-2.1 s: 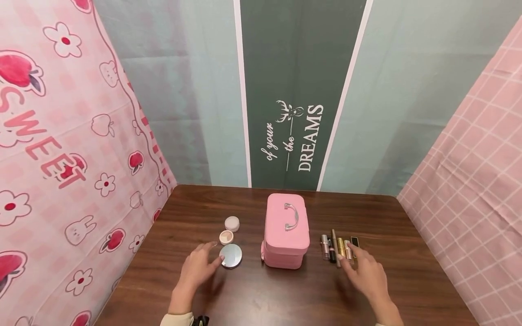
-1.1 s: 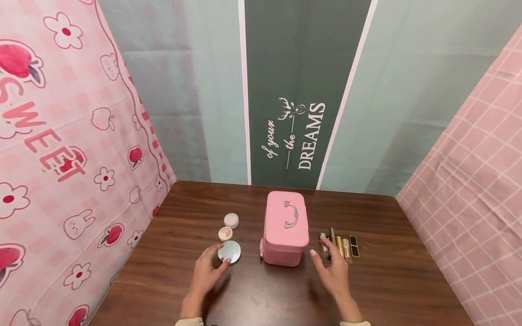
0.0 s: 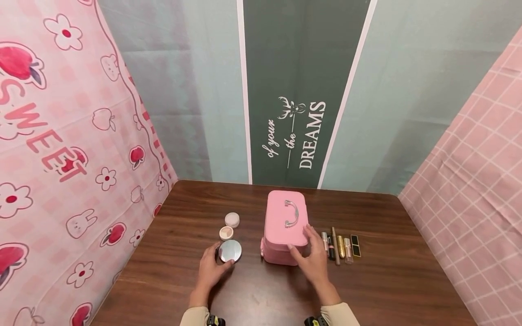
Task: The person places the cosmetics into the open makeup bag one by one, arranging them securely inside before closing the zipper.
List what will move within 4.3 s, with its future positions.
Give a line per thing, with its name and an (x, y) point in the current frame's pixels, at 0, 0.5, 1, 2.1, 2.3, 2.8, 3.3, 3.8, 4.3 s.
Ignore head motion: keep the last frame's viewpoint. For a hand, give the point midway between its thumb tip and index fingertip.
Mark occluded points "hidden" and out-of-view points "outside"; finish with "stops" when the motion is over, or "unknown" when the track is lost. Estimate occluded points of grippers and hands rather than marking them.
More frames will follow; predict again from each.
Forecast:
right hand: (303, 239) (299, 239) (299, 237) (301, 238) (303, 237) (310, 234) (317, 232) (326, 231) (333, 234)

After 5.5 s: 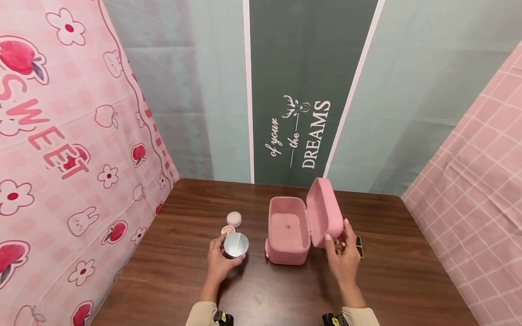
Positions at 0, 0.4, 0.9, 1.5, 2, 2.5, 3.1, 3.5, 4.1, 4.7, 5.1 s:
round silver mirrored compact: (237, 244) (240, 241) (247, 237) (259, 229) (266, 224) (271, 220) (279, 213) (284, 208) (288, 207) (288, 209) (290, 214)
left hand: (240, 248) (244, 245) (252, 241) (264, 233) (270, 226) (276, 222) (284, 214) (289, 209) (293, 208) (296, 212) (296, 212)
right hand: (345, 233) (346, 229) (352, 236) (354, 237) (357, 236) (357, 238) stops

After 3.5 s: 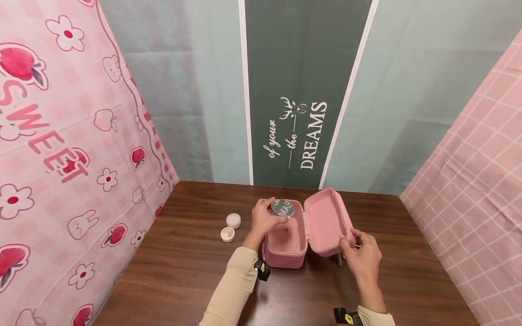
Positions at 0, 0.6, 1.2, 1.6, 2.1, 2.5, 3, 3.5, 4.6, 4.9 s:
round silver mirrored compact: (282, 208) (286, 208) (287, 210) (289, 215) (290, 218) (291, 221) (292, 224) (289, 228) hidden hidden
left hand: (287, 210) (291, 208) (294, 213) (294, 213) (296, 215) (296, 217) (296, 223) (297, 226) (300, 232) (301, 236)

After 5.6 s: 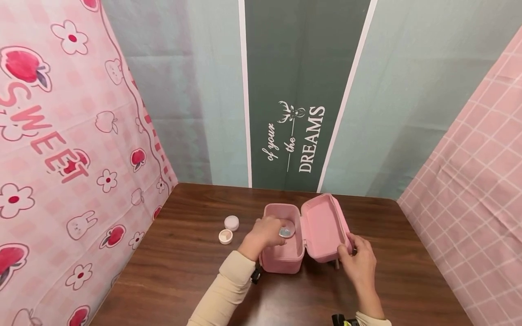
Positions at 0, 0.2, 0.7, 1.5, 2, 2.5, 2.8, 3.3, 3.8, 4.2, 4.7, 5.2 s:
left hand: (291, 238) (287, 236) (276, 234) (260, 234) (254, 232) (246, 228) (242, 227) (236, 226) stops

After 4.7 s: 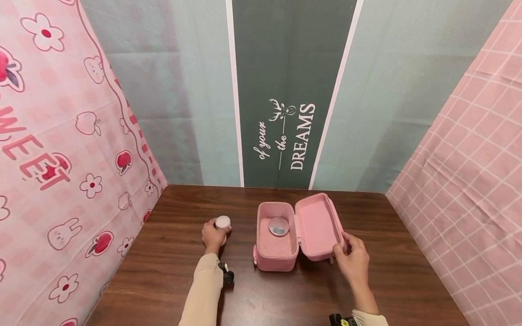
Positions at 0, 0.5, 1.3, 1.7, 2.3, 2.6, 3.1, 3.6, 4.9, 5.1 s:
small round pale pink jar: (223, 223) (221, 222) (222, 224) (225, 228) (232, 227) (235, 224) (241, 223) (249, 224) (265, 219) (269, 219)
left hand: (227, 225) (226, 227) (226, 228) (229, 231) (236, 232) (239, 230) (246, 229) (253, 230) (268, 226) (272, 226)

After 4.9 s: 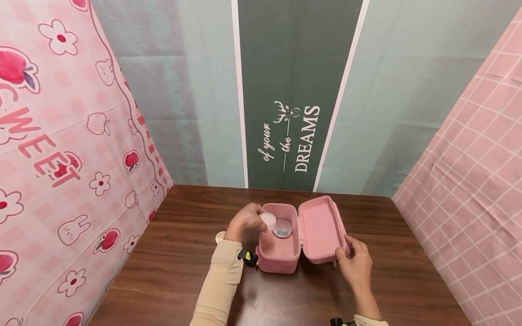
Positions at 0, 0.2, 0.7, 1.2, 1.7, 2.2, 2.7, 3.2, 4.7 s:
small round pale pink jar: (268, 220) (271, 220) (276, 221) (281, 222) (284, 225) (286, 229) (287, 234) (287, 241) (285, 243)
left hand: (270, 227) (274, 227) (279, 229) (281, 228) (285, 231) (288, 236) (290, 242) (291, 243) (293, 232)

